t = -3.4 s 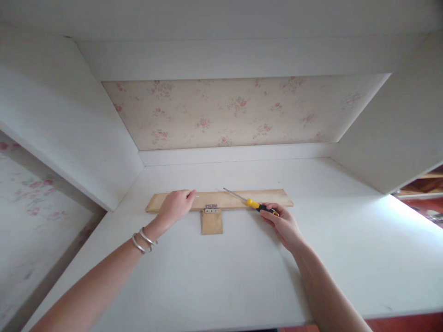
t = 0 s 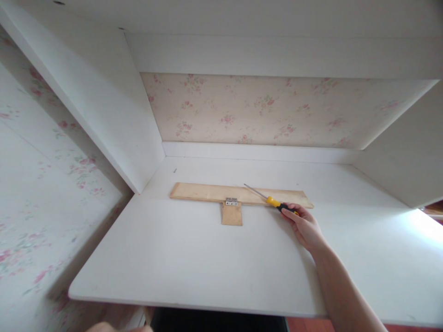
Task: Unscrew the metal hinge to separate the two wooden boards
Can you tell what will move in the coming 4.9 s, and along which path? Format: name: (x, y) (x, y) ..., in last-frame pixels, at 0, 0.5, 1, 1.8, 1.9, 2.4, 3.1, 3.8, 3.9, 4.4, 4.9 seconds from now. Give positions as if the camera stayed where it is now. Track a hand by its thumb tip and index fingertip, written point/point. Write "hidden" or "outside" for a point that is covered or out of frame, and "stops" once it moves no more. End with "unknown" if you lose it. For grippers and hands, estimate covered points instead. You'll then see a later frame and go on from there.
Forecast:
yellow and black screwdriver: (272, 201) (272, 201) (272, 201) (259, 181) (255, 179) (247, 178) stops
right hand: (285, 210)/(289, 207) (285, 211)/(289, 207) (286, 209)/(291, 207) (271, 165)/(273, 161) (262, 163)/(265, 158) (251, 163)/(253, 159) (250, 165)/(252, 161) (247, 167)/(250, 162) (246, 168)/(250, 161) (248, 169)/(257, 150) (249, 170)/(255, 151)

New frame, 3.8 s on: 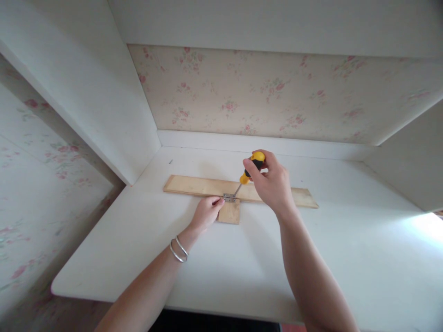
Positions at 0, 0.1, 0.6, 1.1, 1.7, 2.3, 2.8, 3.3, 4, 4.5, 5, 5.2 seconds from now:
yellow and black screwdriver: (244, 179) (244, 179) (243, 173) (246, 175) (242, 177) (247, 176) (247, 175) (245, 178) (246, 177) (245, 178) (237, 175) (235, 172)
right hand: (248, 162)/(251, 156) (246, 164)/(251, 156) (248, 166)/(260, 142) (250, 167)/(258, 144) (241, 168)/(250, 148) (251, 162)/(259, 146) (252, 162)/(260, 146) (250, 167)/(255, 143) (247, 165)/(260, 140) (250, 166)/(261, 138) (235, 163)/(236, 144) (226, 149)/(239, 148)

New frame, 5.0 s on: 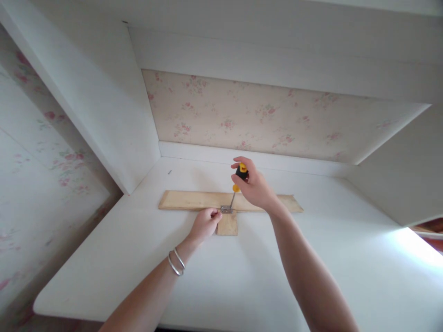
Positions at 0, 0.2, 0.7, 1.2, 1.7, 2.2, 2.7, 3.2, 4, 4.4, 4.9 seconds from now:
right hand: (235, 176)/(235, 160) (227, 163)/(237, 163) (229, 183)/(230, 173) (224, 177)/(235, 172) (232, 180)/(233, 172) (227, 176)/(233, 169) (236, 179)/(237, 171) (230, 177)/(236, 170) (233, 179)/(232, 168) (236, 184)/(227, 167) (232, 175)/(236, 170)

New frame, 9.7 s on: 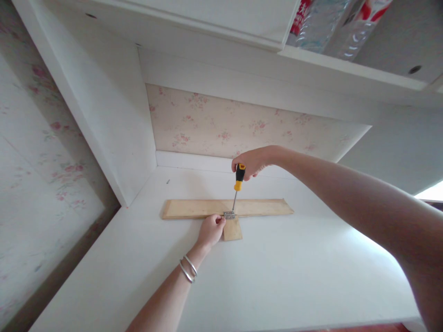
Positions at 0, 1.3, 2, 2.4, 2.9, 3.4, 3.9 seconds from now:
yellow and black screwdriver: (238, 185) (237, 185) (236, 184) (241, 179) (274, 194) (273, 218) (272, 217)
left hand: (224, 218)/(225, 222) (225, 218)/(225, 223) (225, 218)/(225, 223) (224, 217)/(225, 223) (229, 211)/(237, 212) (238, 210)/(236, 213) (201, 186)/(199, 189)
right hand: (239, 183)/(235, 174) (236, 180)/(237, 175) (234, 178)/(234, 172) (253, 167)/(241, 171) (289, 201)/(288, 195) (287, 228)/(286, 223) (286, 229)/(284, 224)

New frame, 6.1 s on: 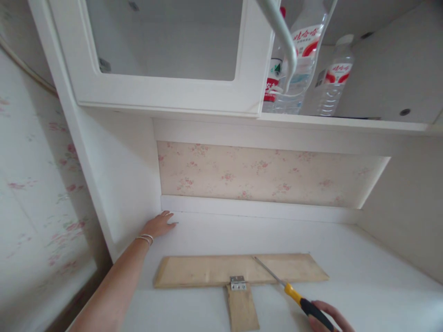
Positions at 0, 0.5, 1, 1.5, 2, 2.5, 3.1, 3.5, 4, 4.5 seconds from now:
yellow and black screwdriver: hidden (292, 293) (293, 294) (293, 296) (294, 299) (297, 299) (299, 274) (275, 259) (269, 265) (262, 268)
left hand: (174, 225)/(173, 217) (178, 222)/(172, 226) (171, 227)/(172, 227) (167, 235)/(169, 234) (169, 238)/(169, 238) (169, 234)/(167, 235) (233, 297)/(234, 299) (236, 295)/(234, 295) (239, 295)/(235, 305) (239, 298)/(237, 298)

